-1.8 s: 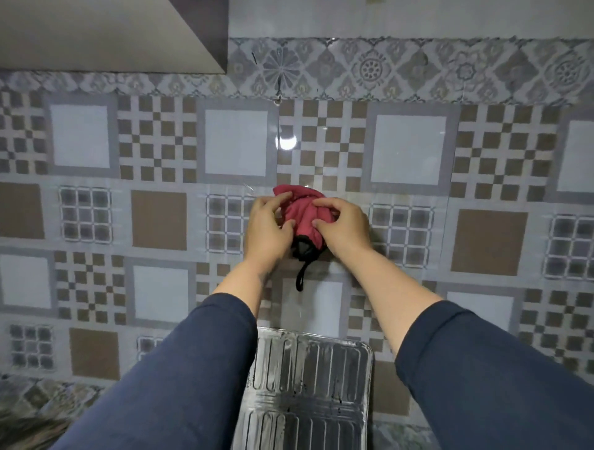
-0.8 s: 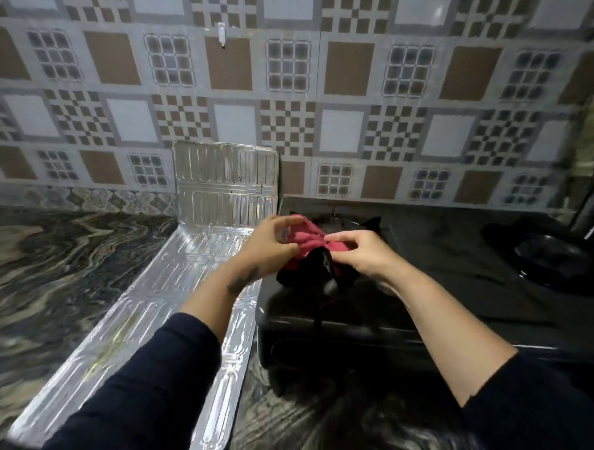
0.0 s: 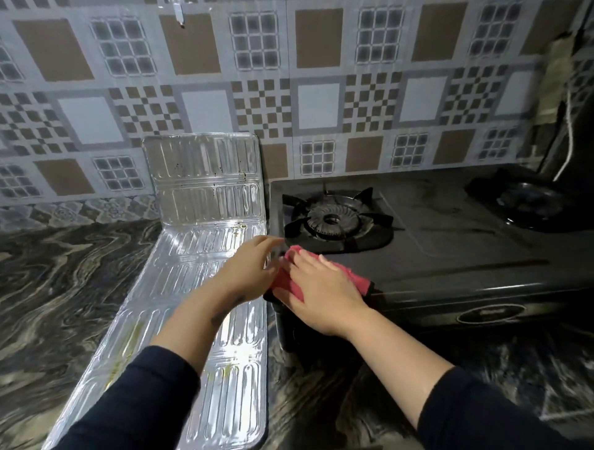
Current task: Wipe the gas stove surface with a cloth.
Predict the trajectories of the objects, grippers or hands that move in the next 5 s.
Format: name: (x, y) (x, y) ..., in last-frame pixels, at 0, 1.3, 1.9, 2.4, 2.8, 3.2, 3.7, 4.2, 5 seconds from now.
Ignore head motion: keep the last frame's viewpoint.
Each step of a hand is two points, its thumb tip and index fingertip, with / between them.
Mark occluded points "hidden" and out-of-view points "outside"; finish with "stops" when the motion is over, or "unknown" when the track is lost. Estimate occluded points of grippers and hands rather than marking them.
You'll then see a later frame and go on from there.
red cloth with black trim: (316, 276) (416, 234) (394, 199) (385, 189) (349, 179) (283, 181) (309, 179) (366, 179) (450, 239)
left hand: (283, 254)/(285, 236) (357, 215)/(322, 197) (356, 213)/(321, 195) (315, 200)/(291, 184) (327, 191)/(290, 178) (323, 191)/(290, 177) (321, 193)/(290, 181) (319, 199)/(289, 187) (420, 228)/(419, 209)
right hand: (276, 286)/(283, 251) (396, 234)/(392, 209) (382, 201)/(376, 188) (377, 194)/(365, 183) (342, 186)/(331, 175) (281, 188)/(271, 177) (306, 181)/(298, 176) (359, 182)/(354, 176) (437, 247)/(427, 229)

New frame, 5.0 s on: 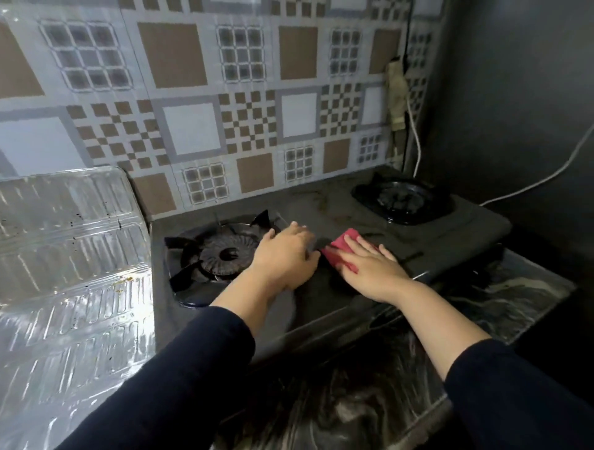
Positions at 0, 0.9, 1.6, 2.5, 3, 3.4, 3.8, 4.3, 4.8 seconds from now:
red cloth with black trim: (347, 251) (467, 212) (418, 234) (330, 206) (301, 197) (310, 185) (355, 174) (360, 173) (337, 196)
left hand: (318, 248)/(314, 227) (374, 266)/(342, 240) (375, 262)/(342, 232) (331, 250)/(300, 210) (329, 238)/(298, 202) (332, 230)/(299, 197) (339, 218)/(307, 188) (339, 218)/(309, 189) (326, 224)/(302, 202)
right hand: (338, 262)/(326, 244) (454, 216)/(453, 201) (407, 243)/(412, 219) (318, 213)/(308, 199) (292, 192)/(284, 180) (295, 190)/(291, 180) (333, 175)/(343, 165) (334, 170)/(350, 163) (318, 204)/(319, 191)

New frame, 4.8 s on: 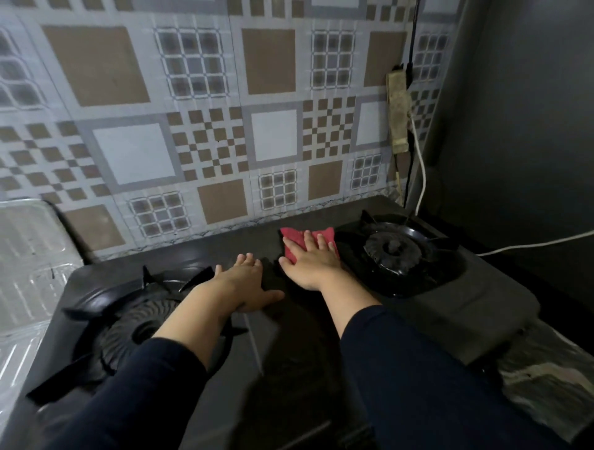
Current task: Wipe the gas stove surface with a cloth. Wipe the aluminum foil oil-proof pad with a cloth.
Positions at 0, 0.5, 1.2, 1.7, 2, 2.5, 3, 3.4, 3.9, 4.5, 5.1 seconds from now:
red cloth with black trim: (307, 246) (331, 319) outside outside outside outside outside outside outside outside outside
ribbed aluminum foil oil-proof pad: (20, 357) (20, 357) (20, 357) (20, 357) (20, 357) (20, 357) (20, 357) (20, 357) (20, 357) outside outside
left hand: (281, 292)/(258, 255) (299, 355)/(271, 300) outside outside outside outside outside outside outside outside outside
right hand: (280, 257)/(287, 236) (314, 335)/(306, 300) outside outside outside outside outside outside outside outside outside

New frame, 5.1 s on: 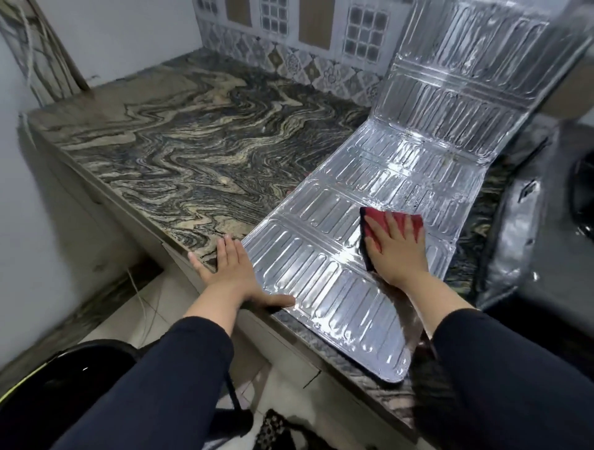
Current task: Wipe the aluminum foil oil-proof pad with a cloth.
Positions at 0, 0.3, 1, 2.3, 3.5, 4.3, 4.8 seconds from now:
red cloth with black trim: (390, 234) (371, 243) (368, 236) (315, 218) (371, 215) (383, 209) (390, 209)
ribbed aluminum foil oil-proof pad: (408, 176) (405, 173) (405, 173) (365, 185) (371, 188) (323, 214) (316, 223)
left hand: (298, 301)/(235, 238) (319, 252)/(273, 199) (341, 234)/(307, 185) (287, 205)/(279, 182) (308, 220)/(281, 182) (294, 210)/(271, 185) (284, 213)/(262, 191)
right hand: (368, 236)/(368, 215) (345, 246)/(348, 222) (342, 238)/(344, 215) (301, 227)/(296, 208) (355, 218)/(355, 198) (363, 209)/(367, 190) (368, 206)/(376, 189)

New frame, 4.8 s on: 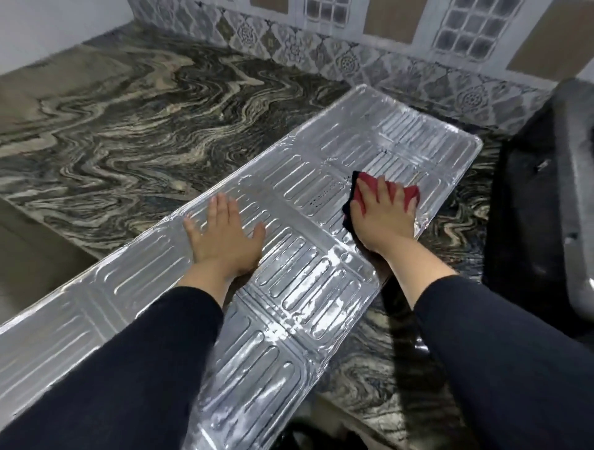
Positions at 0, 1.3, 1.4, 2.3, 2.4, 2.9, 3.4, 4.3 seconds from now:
red cloth with black trim: (381, 199) (324, 176) (331, 168) (359, 114) (370, 111) (379, 158) (416, 160) (294, 174)
ribbed aluminum foil oil-proof pad: (297, 225) (290, 256) (292, 254) (290, 236) (290, 236) (298, 254) (295, 259) (282, 254)
left hand: (257, 220)/(227, 194) (252, 205)/(236, 181) (253, 205)/(236, 182) (293, 161)/(267, 136) (294, 160)/(267, 136) (294, 164)/(266, 138) (293, 166)/(265, 139) (252, 181)/(247, 157)
right hand: (355, 200)/(362, 178) (302, 179)/(300, 160) (308, 170)/(307, 151) (341, 120)/(340, 107) (352, 116)/(354, 104) (359, 162)/(358, 145) (390, 161)/(399, 146) (276, 180)/(269, 163)

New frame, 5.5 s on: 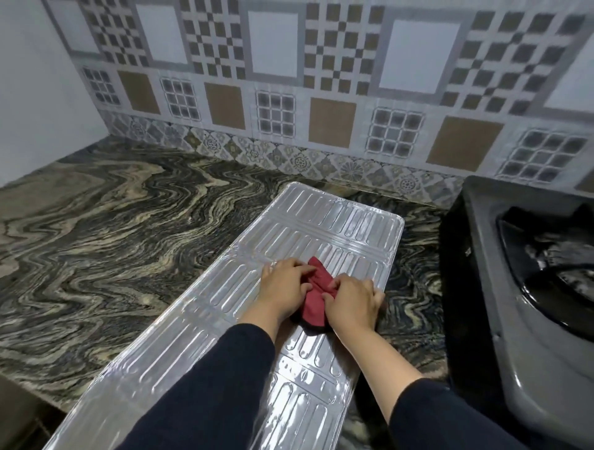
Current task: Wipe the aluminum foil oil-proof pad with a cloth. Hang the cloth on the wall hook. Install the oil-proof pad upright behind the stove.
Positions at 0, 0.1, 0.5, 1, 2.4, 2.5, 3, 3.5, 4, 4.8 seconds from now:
red cloth with black trim: (316, 293) (315, 294) (358, 186) outside outside stops
ribbed aluminum foil oil-proof pad: (274, 357) (274, 357) (274, 357) hidden (254, 345) (265, 351) (267, 369) (272, 351) (188, 335) (116, 317)
left hand: (311, 282)/(316, 264) (310, 283)/(316, 265) (332, 172)/(347, 152) outside (206, 281)/(211, 269) (168, 320)/(174, 306) (145, 377)/(129, 339) (136, 372)/(123, 333) (17, 303)/outside outside
right hand: (326, 286)/(330, 282) (328, 284)/(328, 279) (377, 161)/(366, 153) outside (262, 283)/(249, 267) (230, 309)/(216, 295) (169, 335)/(151, 331) (163, 338)/(141, 327) (89, 249)/(47, 233) (209, 132)/(176, 110)

